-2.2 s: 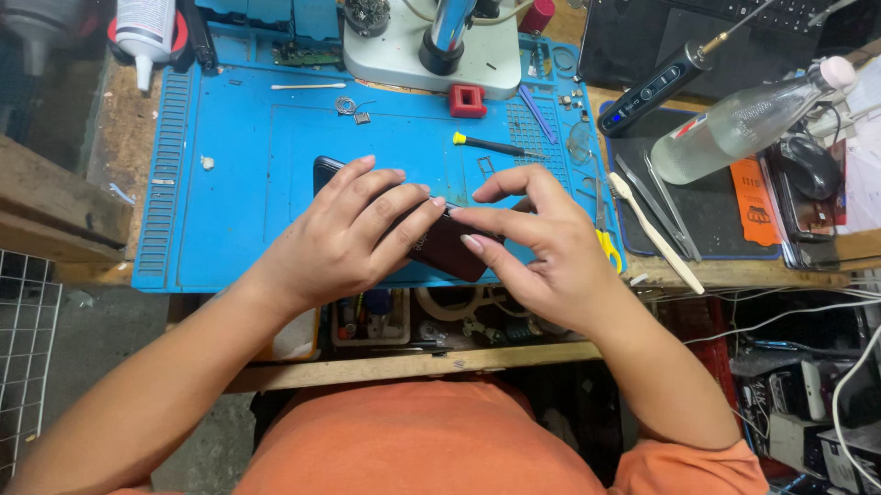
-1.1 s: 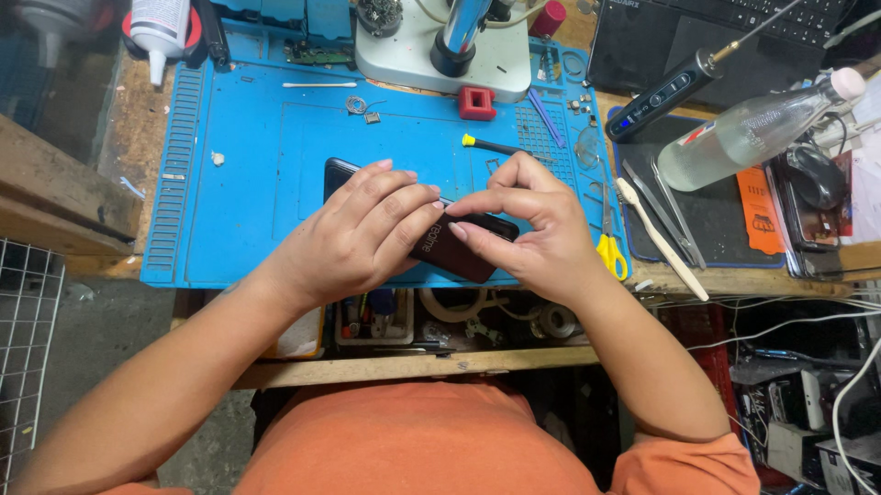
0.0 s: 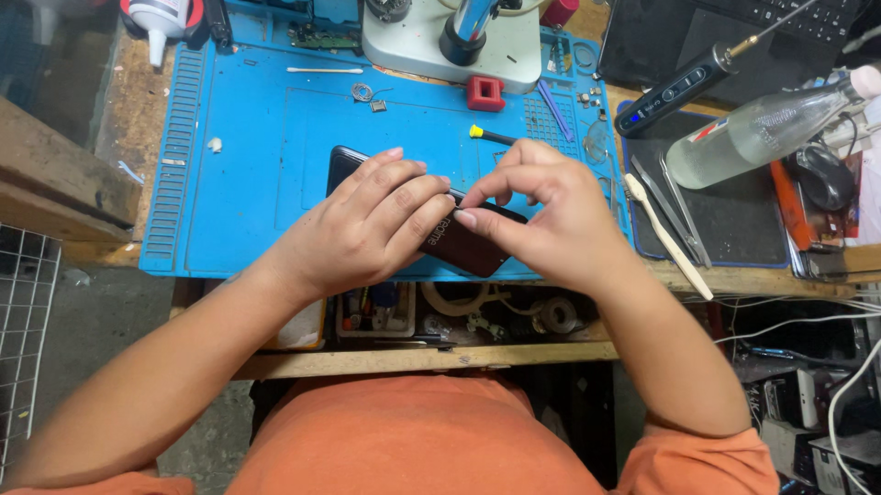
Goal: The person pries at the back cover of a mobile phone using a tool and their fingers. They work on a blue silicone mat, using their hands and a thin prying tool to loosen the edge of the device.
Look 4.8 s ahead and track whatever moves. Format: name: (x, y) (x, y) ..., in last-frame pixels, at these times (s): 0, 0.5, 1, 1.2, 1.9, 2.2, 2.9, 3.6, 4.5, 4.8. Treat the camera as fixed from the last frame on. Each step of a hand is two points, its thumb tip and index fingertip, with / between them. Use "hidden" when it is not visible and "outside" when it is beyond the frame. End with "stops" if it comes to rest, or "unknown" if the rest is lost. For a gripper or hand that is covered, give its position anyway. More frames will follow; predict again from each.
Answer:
right hand: (465, 223)/(471, 204) (466, 207)/(473, 199) (469, 207)/(480, 199) (476, 205)/(483, 199) (461, 207)/(474, 195) (461, 207)/(474, 195) (467, 203)/(479, 195) (474, 200)/(480, 196) (463, 186)/(473, 182) (466, 182)/(473, 181)

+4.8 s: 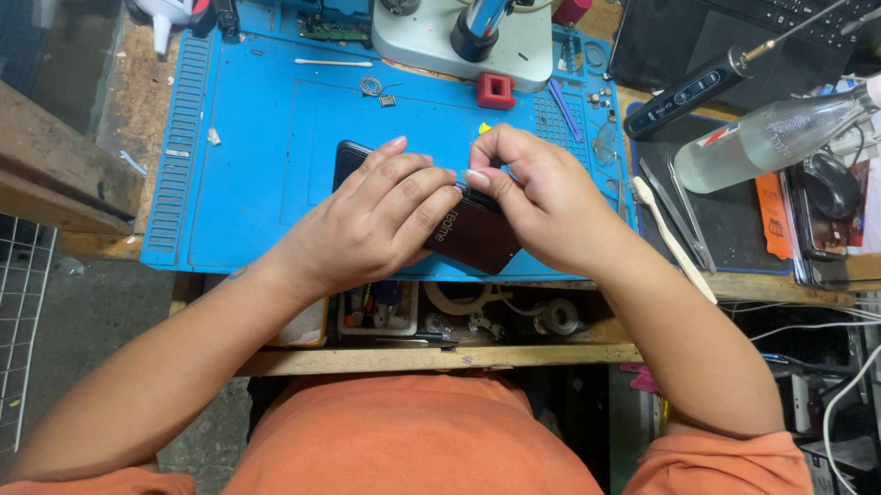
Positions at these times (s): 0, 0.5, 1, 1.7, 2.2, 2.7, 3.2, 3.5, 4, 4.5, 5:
dark Realme smartphone: (429, 208) (431, 208) (430, 208) (431, 214) (437, 230) (438, 246) (431, 261) (424, 266) (416, 270) (421, 306) (408, 445)
left hand: (431, 233)/(455, 185) (430, 229)/(456, 184) (431, 227)/(455, 184) (429, 243)/(454, 192) (424, 262)/(455, 217) (422, 280)/(456, 233) (445, 316)/(481, 281) (437, 320)/(477, 297) (418, 315)/(460, 312) (395, 347)/(444, 351) outside/(395, 483)
right hand: (476, 178)/(483, 177) (475, 168)/(475, 172) (470, 143)/(474, 145) (567, 187)/(573, 199) (517, 305)/(507, 250) (519, 315)/(513, 279) (502, 337)/(496, 305) (492, 351)/(487, 319) (463, 382)/(464, 352) (450, 262)/(416, 255) (450, 372)/(426, 372)

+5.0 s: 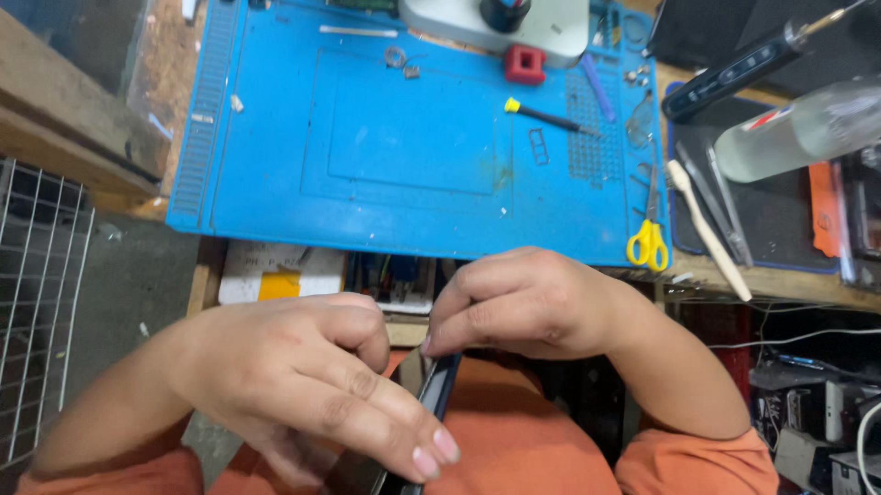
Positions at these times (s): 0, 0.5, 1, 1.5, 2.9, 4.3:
dark Realme smartphone: (420, 419) (296, 450) (311, 417) (328, 402) (415, 246) (405, 226)
left hand: (330, 489)/(405, 455) (205, 452)/(357, 434) (249, 435)/(376, 400) (289, 408)/(392, 377) (332, 225)/(449, 214) (305, 197)/(420, 179)
right hand: (467, 351)/(442, 349) (436, 415)/(418, 408) (446, 415)/(428, 400) (440, 411)/(442, 396) (491, 285)/(498, 273) (508, 262)/(500, 245)

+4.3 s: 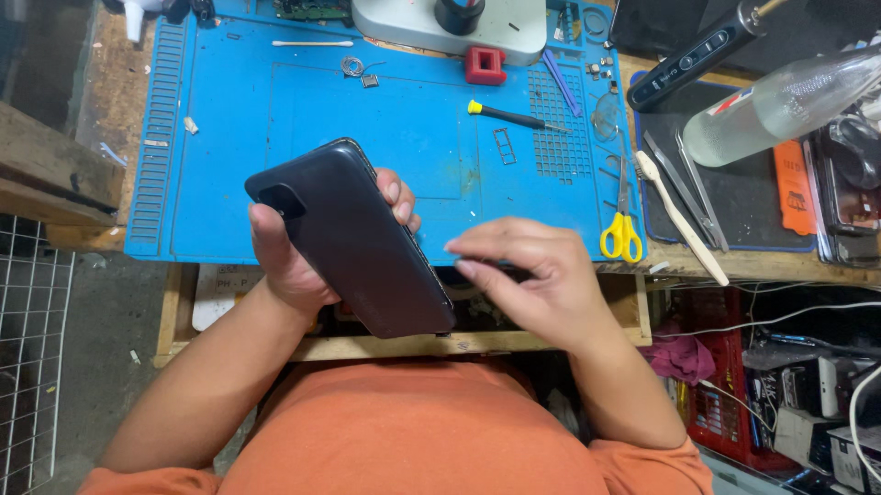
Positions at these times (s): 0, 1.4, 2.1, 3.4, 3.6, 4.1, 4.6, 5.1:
dark Realme smartphone: (354, 238) (355, 245) (346, 241) (361, 251) (363, 252) (362, 250) (358, 249) (361, 256)
left hand: (243, 219)/(368, 189) (255, 246)/(374, 212) (226, 243)/(340, 198) (280, 264)/(386, 226) (281, 266)/(382, 225) (276, 268)/(378, 223) (261, 263)/(374, 220) (276, 270)/(389, 236)
right hand: (465, 265)/(455, 249) (436, 272)/(445, 260) (518, 244)/(509, 271) (431, 261)/(432, 247) (432, 260)/(433, 247) (435, 260)/(439, 245) (436, 261)/(424, 249) (439, 267)/(431, 262)

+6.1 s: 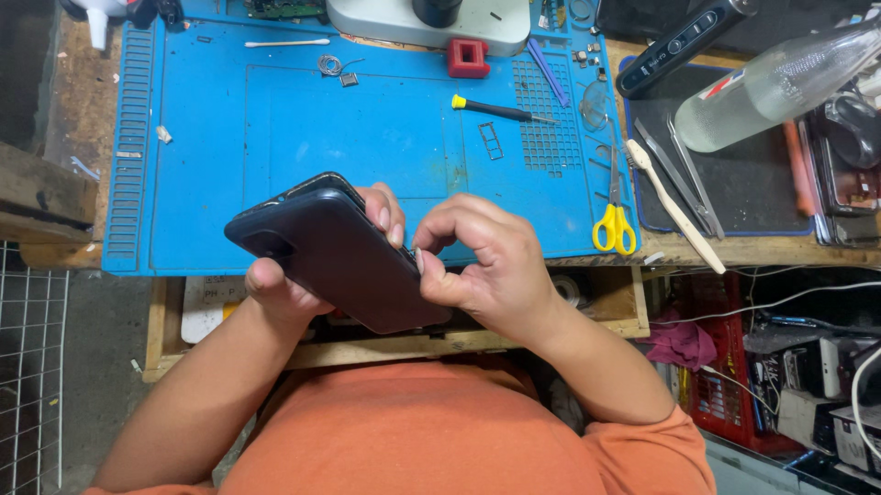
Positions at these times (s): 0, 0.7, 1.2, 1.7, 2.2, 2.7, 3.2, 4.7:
left hand: (250, 280)/(369, 231) (225, 269)/(361, 218) (229, 274)/(366, 223) (227, 282)/(365, 232) (240, 292)/(371, 236) (251, 287)/(372, 235) (246, 287)/(370, 237) (212, 277)/(348, 233)
right hand: (421, 261)/(426, 244) (472, 265)/(468, 246) (441, 296)/(441, 288) (464, 264)/(460, 244) (439, 282)/(431, 274) (435, 286)/(432, 274) (433, 284)/(436, 269) (486, 259)/(476, 252)

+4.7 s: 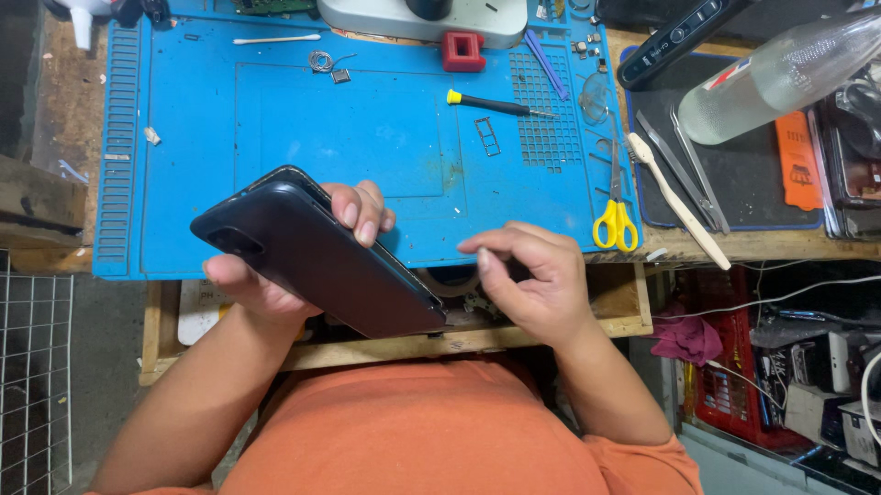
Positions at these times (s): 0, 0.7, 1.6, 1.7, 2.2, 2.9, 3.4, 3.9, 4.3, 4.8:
dark Realme smartphone: (324, 254) (322, 260) (327, 263) (328, 264) (326, 262) (323, 259) (325, 261) (328, 265) (336, 274) (329, 272)
left hand: (201, 281)/(342, 233) (205, 294)/(350, 240) (214, 301)/(361, 242) (218, 305)/(364, 244) (213, 300)/(354, 238) (207, 299)/(348, 236) (210, 303)/(353, 239) (213, 306)/(359, 245) (235, 318)/(374, 256) (225, 315)/(370, 252)
right hand: (483, 257)/(473, 250) (442, 298)/(431, 291) (438, 302)/(436, 290) (437, 302)/(436, 290) (437, 293)/(442, 283) (437, 295)/(447, 282) (447, 290)/(452, 284) (456, 287)/(458, 280) (450, 289)/(454, 280) (490, 257)/(488, 248)

